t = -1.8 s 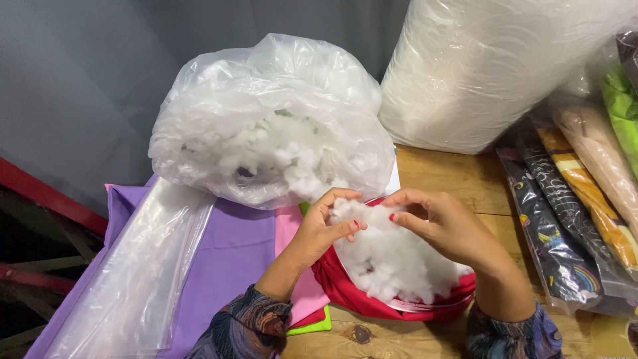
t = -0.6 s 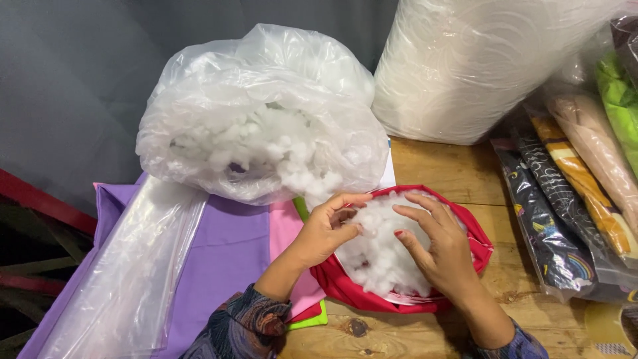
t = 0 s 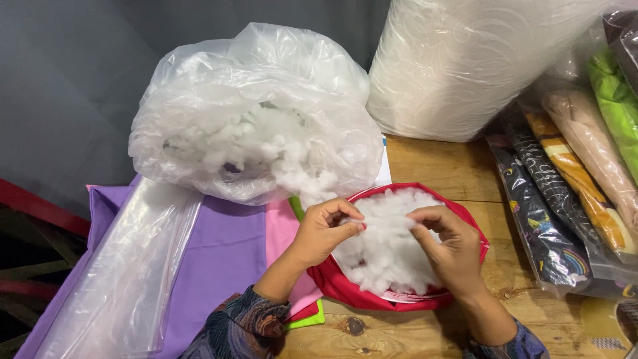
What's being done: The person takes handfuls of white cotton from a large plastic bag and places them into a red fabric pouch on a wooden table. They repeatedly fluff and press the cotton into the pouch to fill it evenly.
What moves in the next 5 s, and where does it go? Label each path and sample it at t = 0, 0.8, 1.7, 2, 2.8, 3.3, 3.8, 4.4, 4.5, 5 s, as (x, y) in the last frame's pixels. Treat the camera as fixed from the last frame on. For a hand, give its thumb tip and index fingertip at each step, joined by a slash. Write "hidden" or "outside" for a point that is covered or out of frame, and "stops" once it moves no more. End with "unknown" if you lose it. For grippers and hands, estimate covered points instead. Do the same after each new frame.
white cotton stuffing: (387, 235) (395, 239) (390, 238) (382, 242) (370, 239) (402, 233) (372, 233) (380, 235) (379, 235) (390, 235)
left hand: (362, 228)/(361, 217) (346, 208)/(340, 204) (354, 216)/(352, 203) (319, 191)/(322, 183) (313, 204)/(319, 200) (308, 202)/(314, 193) (353, 225)/(356, 209) (361, 233)/(362, 221) (361, 233)/(361, 222) (356, 220)/(346, 208)
right hand: (411, 224)/(411, 217) (500, 204)/(514, 202) (436, 205)/(438, 198) (424, 221)/(413, 211) (368, 231)/(361, 219) (316, 229)/(316, 231) (383, 239)/(379, 228) (395, 225)/(396, 221) (401, 222)/(402, 221) (448, 207)/(446, 209)

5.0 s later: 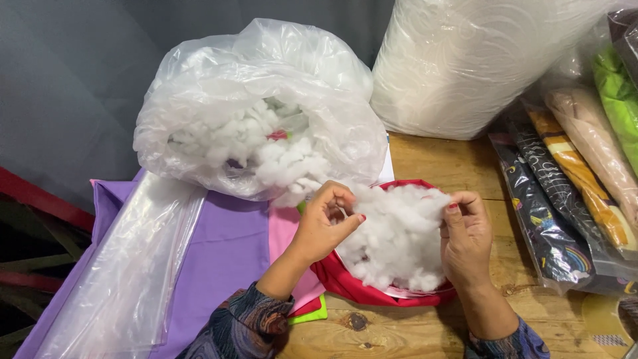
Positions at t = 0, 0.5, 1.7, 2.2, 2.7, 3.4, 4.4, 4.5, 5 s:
left hand: (361, 216)/(352, 204) (392, 252)/(382, 218) (361, 211)/(357, 208) (370, 220)/(363, 216) (373, 226)/(371, 225) (353, 206)/(353, 194) (383, 240)/(377, 232) (381, 238)/(374, 230) (348, 205)/(341, 201)
right hand: (454, 204)/(451, 205) (447, 213)/(448, 212) (462, 223)/(457, 234) (373, 250)/(379, 218) (407, 231)/(397, 224) (449, 222)/(423, 206) (402, 233)/(401, 229) (404, 233)/(405, 228) (489, 200)/(496, 198)

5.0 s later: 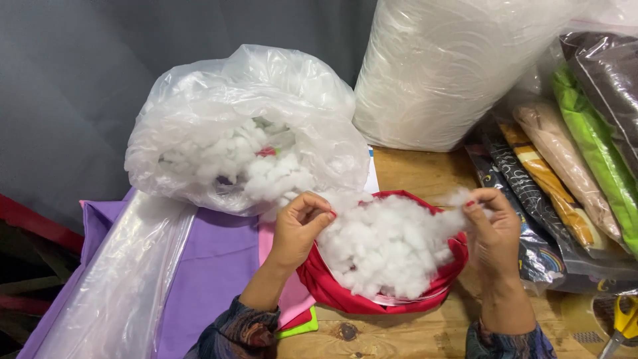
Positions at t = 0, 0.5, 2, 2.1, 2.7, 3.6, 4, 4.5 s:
white cotton stuffing: (385, 243) (383, 247) (364, 246) (370, 244) (378, 244) (381, 240) (379, 244) (383, 246)
left hand: (334, 215)/(328, 211) (373, 269)/(374, 236) (339, 212)/(339, 212) (356, 225)/(358, 226) (364, 235)/(362, 228) (328, 211)/(324, 210) (356, 232)/(352, 227) (321, 205)/(327, 210)
right hand: (464, 205)/(471, 203) (389, 250)/(382, 241) (377, 236)/(378, 207) (372, 245)/(374, 216) (391, 233)/(387, 231) (429, 226)/(424, 224) (395, 244)/(394, 239) (407, 250)/(412, 217)

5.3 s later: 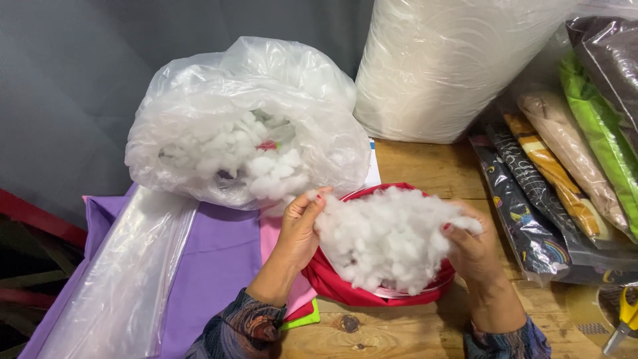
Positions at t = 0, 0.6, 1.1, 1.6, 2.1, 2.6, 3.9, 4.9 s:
left hand: (322, 200)/(330, 193) (350, 222)/(349, 212) (364, 236)/(378, 227) (375, 268)/(374, 253) (386, 255)/(382, 231) (353, 226)/(364, 220) (380, 247)/(386, 231) (379, 247)/(372, 235)
right hand: (437, 220)/(433, 210) (436, 223)/(429, 214) (416, 234)/(409, 223) (420, 238)/(411, 228) (426, 237)/(418, 228) (438, 232)/(426, 215) (392, 250)/(386, 237) (385, 241)/(381, 231)

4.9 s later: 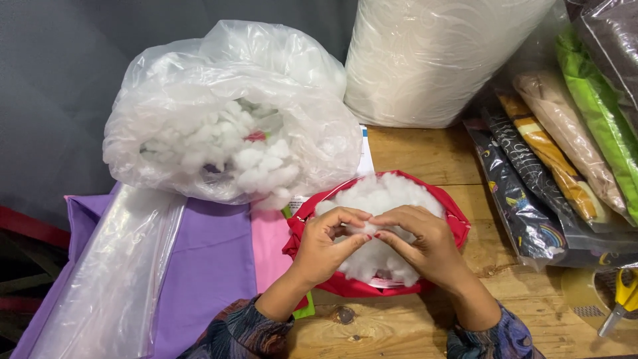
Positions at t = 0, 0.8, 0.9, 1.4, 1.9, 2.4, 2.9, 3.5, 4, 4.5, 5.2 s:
white cotton stuffing: (375, 225) (377, 230) (378, 229) (370, 232) (368, 235) (348, 243) (339, 229) (367, 227) (395, 228) (388, 226) (378, 228)
left hand: (371, 238)/(364, 226) (372, 259)/(369, 222) (372, 260)/(367, 223) (370, 260)/(366, 231) (362, 245)/(358, 209) (286, 199)/(284, 197) (305, 192)/(303, 185) (351, 228)/(351, 223) (380, 257)/(376, 218) (356, 252)/(367, 233) (390, 237)/(372, 181)
right hand: (377, 232)/(372, 222) (381, 249)/(370, 213) (383, 244)/(374, 208) (367, 224)/(356, 199) (370, 226)/(361, 204) (339, 219)/(329, 198) (326, 213)/(316, 188) (374, 226)/(370, 224) (433, 203)/(420, 193) (407, 231)/(400, 225) (386, 218)/(378, 193)

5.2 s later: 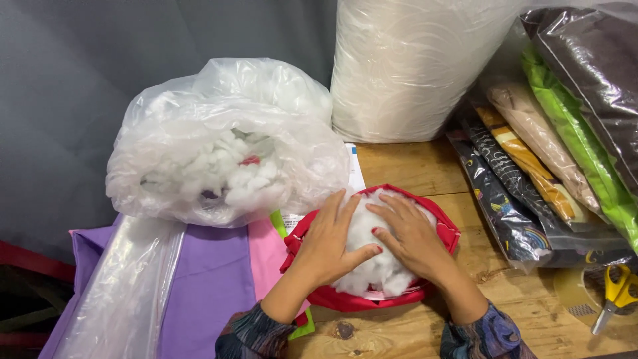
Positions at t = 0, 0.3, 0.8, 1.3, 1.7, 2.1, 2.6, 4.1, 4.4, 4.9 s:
white cotton clump: hidden hidden hidden hidden (252, 187) (262, 183) (268, 187) (342, 198) (317, 196) (323, 210)
left hand: (380, 249)/(359, 196) (374, 269)/(367, 218) (369, 266)/(365, 215) (374, 276)/(367, 218) (338, 249)/(338, 195) (258, 198)/(258, 181) (260, 188)/(267, 176) (326, 210)/(332, 203) (308, 197)/(312, 189) (318, 213)/(318, 190)
right hand: (376, 231)/(367, 207) (373, 242)/(368, 216) (383, 284)/(370, 223) (379, 274)/(370, 220) (385, 263)/(371, 209) (277, 206)/(260, 165) (317, 177)/(307, 167) (395, 190)/(391, 186) (397, 203)/(399, 207) (358, 227)/(359, 223)

